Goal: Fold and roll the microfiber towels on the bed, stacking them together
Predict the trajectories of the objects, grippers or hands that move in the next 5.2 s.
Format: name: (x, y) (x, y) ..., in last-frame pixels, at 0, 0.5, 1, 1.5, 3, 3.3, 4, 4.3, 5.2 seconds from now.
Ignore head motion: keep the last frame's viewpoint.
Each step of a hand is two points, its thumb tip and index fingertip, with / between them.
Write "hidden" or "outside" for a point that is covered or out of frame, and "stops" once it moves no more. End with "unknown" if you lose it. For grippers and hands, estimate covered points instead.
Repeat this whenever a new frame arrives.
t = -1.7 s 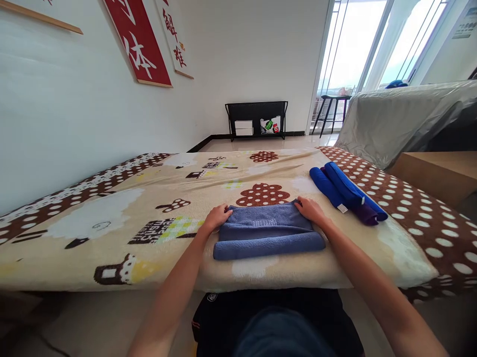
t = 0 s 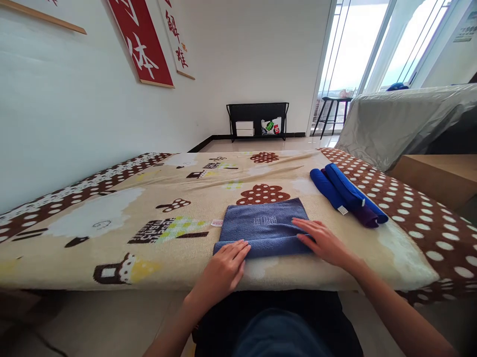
gray-blue microfiber towel: (266, 227) (266, 227) (266, 228) (267, 227) (265, 228) (265, 242) (265, 237) (265, 237) (268, 242)
left hand: (243, 263)/(257, 247) (236, 260)/(248, 241) (222, 251)/(233, 243) (253, 247)/(263, 235) (226, 250)/(237, 235) (224, 258)/(232, 254) (255, 252)/(256, 233) (232, 256)/(239, 236) (266, 252)/(268, 233)
right hand: (300, 235)/(291, 222) (294, 255)/(292, 230) (309, 248)/(297, 239) (282, 246)/(270, 234) (306, 241)/(294, 232) (306, 247)/(301, 251) (281, 250)/(275, 230) (306, 247)/(294, 229) (276, 250)/(264, 230)

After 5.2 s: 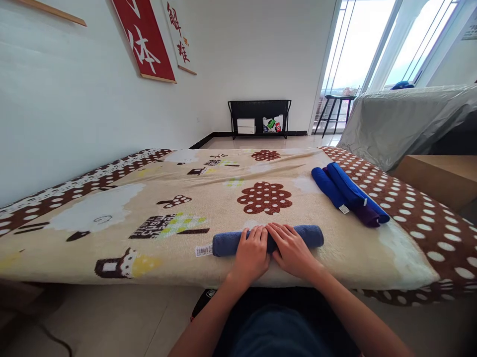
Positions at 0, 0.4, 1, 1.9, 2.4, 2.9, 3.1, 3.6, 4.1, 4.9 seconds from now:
gray-blue microfiber towel: (268, 240) (268, 241) (269, 237) (277, 230) (290, 205) (281, 206) (282, 205) (303, 196) (365, 183) (361, 182)
left hand: (266, 249)/(269, 230) (258, 251)/(257, 231) (239, 248)/(239, 231) (237, 246)/(240, 230) (271, 264)/(269, 249) (282, 260)/(277, 251) (282, 259)/(277, 248) (288, 261)/(276, 232) (288, 263)/(279, 236) (286, 261)/(280, 239)
right hand: (277, 248)/(265, 228) (285, 250)/(279, 230) (302, 243)/(295, 226) (312, 233)/(309, 219) (287, 177)/(299, 167) (260, 177)/(276, 165) (260, 176)/(277, 165) (296, 157)/(310, 149) (369, 132)/(385, 123) (348, 135)/(372, 134)

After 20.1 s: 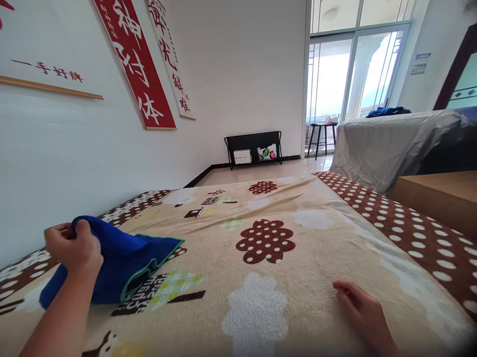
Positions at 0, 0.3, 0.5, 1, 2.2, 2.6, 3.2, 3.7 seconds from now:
royal blue microfiber towel: hidden (200, 249) (263, 294) (258, 303) (299, 340) (281, 274) (279, 252) (279, 254)
right hand: (339, 291)/(335, 287) (302, 284)/(296, 283) (277, 297)/(275, 286) (279, 306)/(278, 315) unknown

